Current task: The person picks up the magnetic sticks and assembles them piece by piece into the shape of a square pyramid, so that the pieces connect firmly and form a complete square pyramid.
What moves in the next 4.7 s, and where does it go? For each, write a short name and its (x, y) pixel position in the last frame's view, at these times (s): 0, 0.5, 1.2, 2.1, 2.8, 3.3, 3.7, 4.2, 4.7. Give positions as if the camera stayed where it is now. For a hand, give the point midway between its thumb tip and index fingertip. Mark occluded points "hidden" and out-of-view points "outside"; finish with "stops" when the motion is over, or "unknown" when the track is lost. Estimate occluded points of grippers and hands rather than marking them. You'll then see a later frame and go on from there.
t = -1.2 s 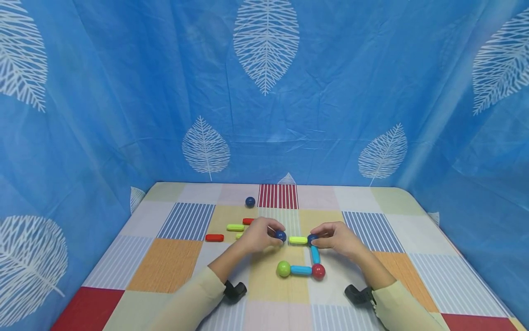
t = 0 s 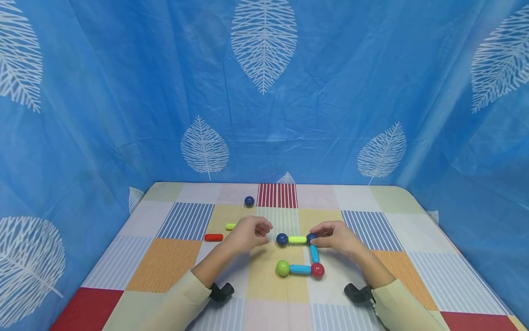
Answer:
red magnetic stick: (213, 237) (214, 237) (215, 237) (217, 237) (241, 240) (258, 245) (268, 250) (276, 251) (280, 251)
left hand: (272, 236) (244, 236) (221, 241) (222, 239) (247, 238) (261, 242) (271, 247) (280, 249) (282, 249)

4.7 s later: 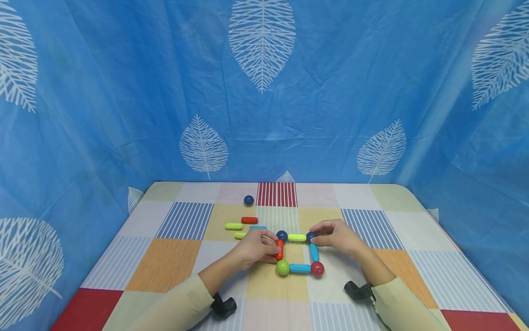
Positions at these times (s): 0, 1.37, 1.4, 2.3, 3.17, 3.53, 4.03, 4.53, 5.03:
yellow-green magnetic stick: (240, 235) (240, 235) (240, 235) (247, 237) (245, 237) (245, 238) (246, 239) (254, 241) (267, 245)
left hand: (282, 248) (277, 247) (277, 247) (250, 235) (250, 239) (250, 240) (250, 241) (258, 244) (270, 247)

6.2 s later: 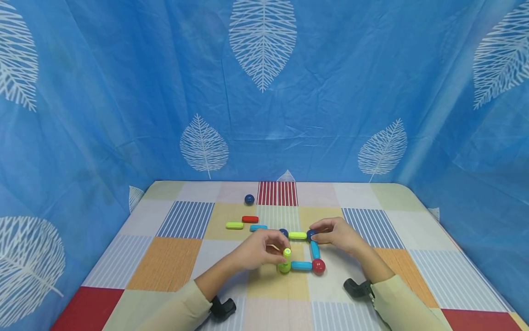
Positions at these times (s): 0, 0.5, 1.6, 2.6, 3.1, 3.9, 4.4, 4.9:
dark blue magnetic ball: (283, 234) (283, 234) (278, 236) (274, 242) stops
yellow-green magnetic stick: (287, 257) (286, 255) (293, 257) (298, 256) stops
yellow-green magnetic stick: (235, 225) (235, 225) (235, 225) (235, 225) (235, 225) (236, 225) (236, 225) (249, 229)
left hand: (290, 257) (289, 255) (282, 238) (274, 243) (251, 225) (241, 227) (240, 227) (254, 230)
right hand: (312, 235) (312, 235) (319, 256) (318, 248) stops

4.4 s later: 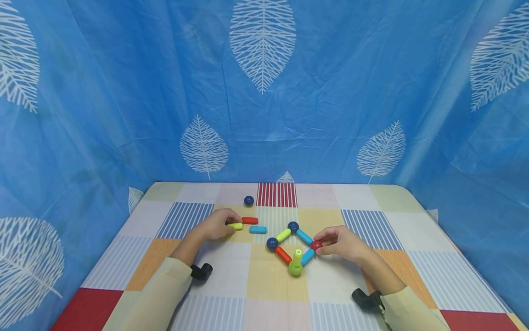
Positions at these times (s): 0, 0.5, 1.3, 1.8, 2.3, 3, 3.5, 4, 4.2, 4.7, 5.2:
dark blue magnetic ball: (272, 244) (272, 244) (272, 244) (272, 244) (274, 245) (279, 255) (283, 260) (296, 261) stops
red magnetic stick: (283, 255) (283, 255) (283, 255) (283, 255) (283, 255) (295, 260) (300, 260) (307, 251) stops
yellow-green magnetic stick: (298, 257) (298, 257) (298, 257) (298, 257) (298, 257) (314, 255) (318, 250) (320, 233) stops
yellow-green magnetic stick: (236, 226) (248, 229) (272, 233) (273, 234) (273, 235) (281, 245) (284, 249) (297, 251) stops
left hand: (240, 228) (253, 231) (275, 234) (276, 235) (277, 242) (283, 229) (284, 228) (279, 239) (278, 239) (276, 238) (259, 229)

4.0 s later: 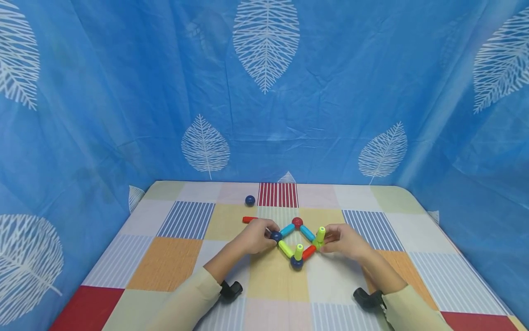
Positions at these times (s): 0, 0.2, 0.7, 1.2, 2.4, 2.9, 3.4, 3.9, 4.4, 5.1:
light blue magnetic stick: hidden hidden hidden (255, 230) (256, 234) (267, 225) (275, 228) (276, 227) (279, 237) (278, 236)
left hand: (280, 240) (280, 240) (278, 239) (261, 230) (260, 236) (271, 226) (279, 228) (280, 230) (276, 239) (286, 222)
right hand: (321, 246) (320, 245) (320, 246) (320, 246) (319, 245) (320, 245) (320, 244) (319, 244) (321, 240) (308, 263)

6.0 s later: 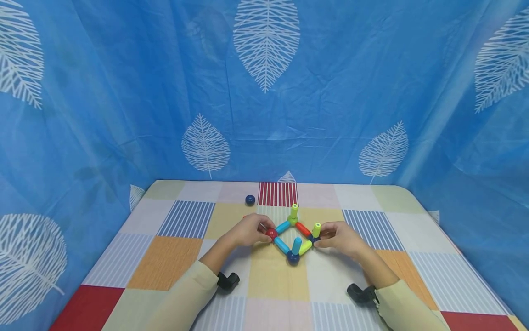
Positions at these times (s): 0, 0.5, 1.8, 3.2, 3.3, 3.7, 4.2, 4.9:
red magnetic stick: hidden hidden (251, 218) (254, 220) (255, 219) (261, 218) (268, 220) (271, 224)
left hand: (275, 237) (274, 236) (256, 219) (258, 222) (259, 222) (265, 221) (271, 222) (274, 225)

